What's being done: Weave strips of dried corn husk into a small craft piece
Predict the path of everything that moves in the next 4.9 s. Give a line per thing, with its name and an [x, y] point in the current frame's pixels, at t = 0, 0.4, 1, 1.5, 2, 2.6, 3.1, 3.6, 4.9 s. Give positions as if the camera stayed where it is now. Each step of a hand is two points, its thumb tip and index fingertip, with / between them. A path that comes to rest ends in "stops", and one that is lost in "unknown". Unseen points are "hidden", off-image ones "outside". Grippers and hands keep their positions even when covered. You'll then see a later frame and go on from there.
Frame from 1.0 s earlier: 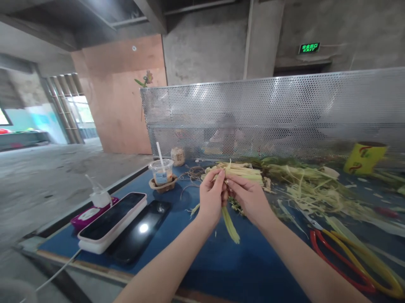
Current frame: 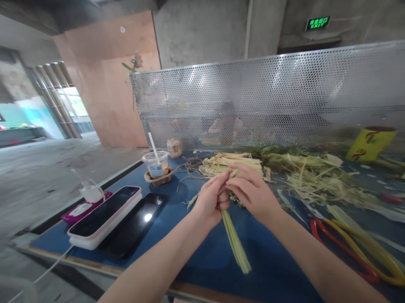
pale green corn husk strips craft piece: [228, 224] [229, 223] [233, 224] [232, 222] [232, 222] [234, 223] [234, 223] [234, 224] [218, 216]
left hand: [231, 172]/[226, 182] [229, 172]/[226, 182] [237, 176]/[230, 182] [230, 171]/[229, 176] [226, 173]/[225, 176] [229, 173]/[233, 176] [228, 174]/[225, 182] [232, 175]/[229, 181] [238, 175]/[237, 174]
right hand: [232, 184]/[226, 184] [232, 185]/[226, 186] [242, 173]/[240, 173] [243, 176]/[237, 176] [236, 182]/[230, 181] [236, 181]/[238, 180] [247, 171]/[244, 172] [235, 178]/[235, 184] [237, 177]/[238, 181]

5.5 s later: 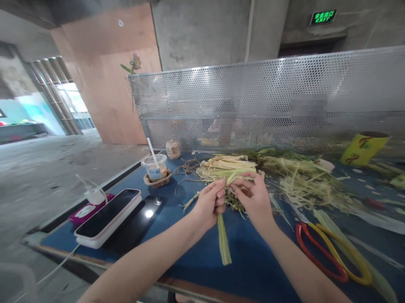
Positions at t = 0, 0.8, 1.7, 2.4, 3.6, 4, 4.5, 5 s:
pale green corn husk strips craft piece: [221, 221] [215, 230] [212, 232] [207, 232] [209, 228] [209, 227] [218, 202] [216, 200]
left hand: [228, 180]/[221, 188] [226, 189]/[224, 192] [225, 191]/[229, 190] [227, 193]/[229, 193] [232, 192]/[232, 196] [234, 198]/[232, 197] [233, 200]/[234, 199] [225, 197]/[230, 196]
right hand: [231, 186]/[242, 177] [227, 197]/[221, 197] [231, 191]/[223, 185] [233, 190]/[231, 193] [236, 193]/[233, 185] [238, 194]/[237, 187] [236, 196]/[235, 188] [238, 193]/[236, 196]

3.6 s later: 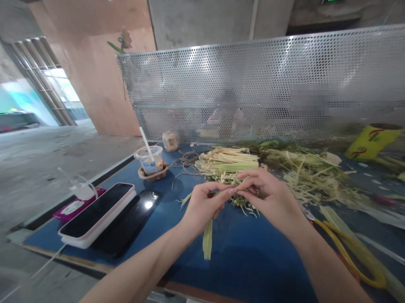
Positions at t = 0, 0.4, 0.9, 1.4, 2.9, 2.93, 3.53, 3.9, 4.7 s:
pale green corn husk strips craft piece: [208, 229] [209, 229] [219, 200] [217, 197] [216, 235] [217, 234] [218, 231] [218, 231] [214, 216]
left hand: [235, 188]/[234, 193] [237, 196]/[235, 195] [236, 198]/[238, 196] [227, 194]/[233, 193] [232, 184]/[228, 201] [232, 184]/[228, 201] [229, 181]/[222, 196] [224, 178]/[222, 190] [231, 182]/[230, 185]
right hand: [240, 190]/[237, 181] [243, 192]/[241, 183] [240, 194]/[239, 184] [242, 190]/[240, 193] [240, 205]/[240, 213] [240, 205]/[240, 212] [238, 208]/[234, 212] [232, 223]/[223, 218] [245, 189]/[246, 193]

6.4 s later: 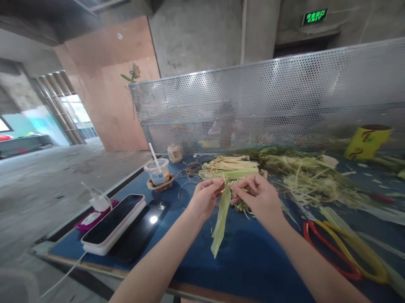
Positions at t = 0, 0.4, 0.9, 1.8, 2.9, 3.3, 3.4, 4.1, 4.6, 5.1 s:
pale green corn husk strips craft piece: [222, 213] [220, 216] [222, 227] [232, 224] [238, 238] [254, 252] [255, 254] [255, 252] [248, 233] [245, 233]
left hand: [227, 180]/[223, 185] [237, 176]/[231, 183] [234, 186]/[231, 190] [230, 187]/[230, 187] [236, 206]/[237, 178] [246, 234]/[233, 166] [247, 242]/[239, 173] [248, 234]/[237, 165] [238, 207]/[218, 155] [236, 200]/[213, 154]
right hand: [232, 186]/[251, 190] [242, 183]/[243, 180] [233, 192]/[229, 193] [237, 189]/[235, 189] [242, 205]/[237, 173] [247, 234]/[224, 185] [247, 239]/[223, 186] [246, 232]/[225, 190] [239, 205]/[230, 196] [238, 200]/[235, 198]

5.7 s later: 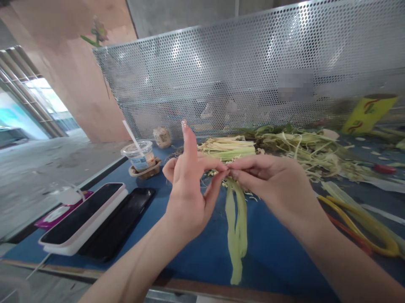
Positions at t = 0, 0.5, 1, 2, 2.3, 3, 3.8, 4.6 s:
pale green corn husk strips craft piece: [237, 219] [230, 219] [225, 217] [222, 222] [230, 221] [228, 202] [228, 199] [219, 200]
left hand: [226, 176]/[208, 121] [228, 176]/[213, 131] unknown
right hand: [231, 172]/[225, 169] [234, 169]/[231, 169] [233, 172]/[230, 171] [235, 174]/[233, 174] [234, 174]/[235, 180] [235, 173]/[230, 164] [235, 169]/[234, 167] [234, 164]/[230, 169]

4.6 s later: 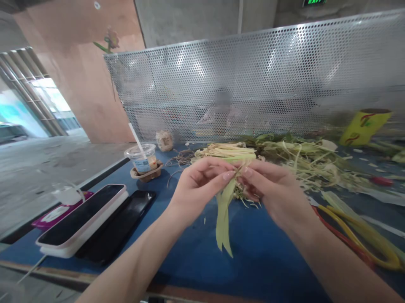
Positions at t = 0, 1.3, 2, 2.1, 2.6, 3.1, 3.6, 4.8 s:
pale green corn husk strips craft piece: [224, 205] [218, 208] [215, 195] [214, 195] [240, 196] [233, 203] [256, 220] [236, 226]
left hand: [232, 173]/[231, 171] [233, 175]/[225, 152] [221, 161]/[219, 153] [224, 163]/[223, 156] [243, 159]/[245, 164] [239, 164]/[239, 164] [241, 190]/[255, 191] [244, 187]/[213, 122]
right hand: [239, 170]/[234, 174] [244, 171]/[246, 178] [232, 174]/[230, 163] [235, 175]/[237, 163] [251, 166]/[246, 170] [247, 168]/[246, 168] [248, 173]/[251, 152] [242, 193]/[239, 181]

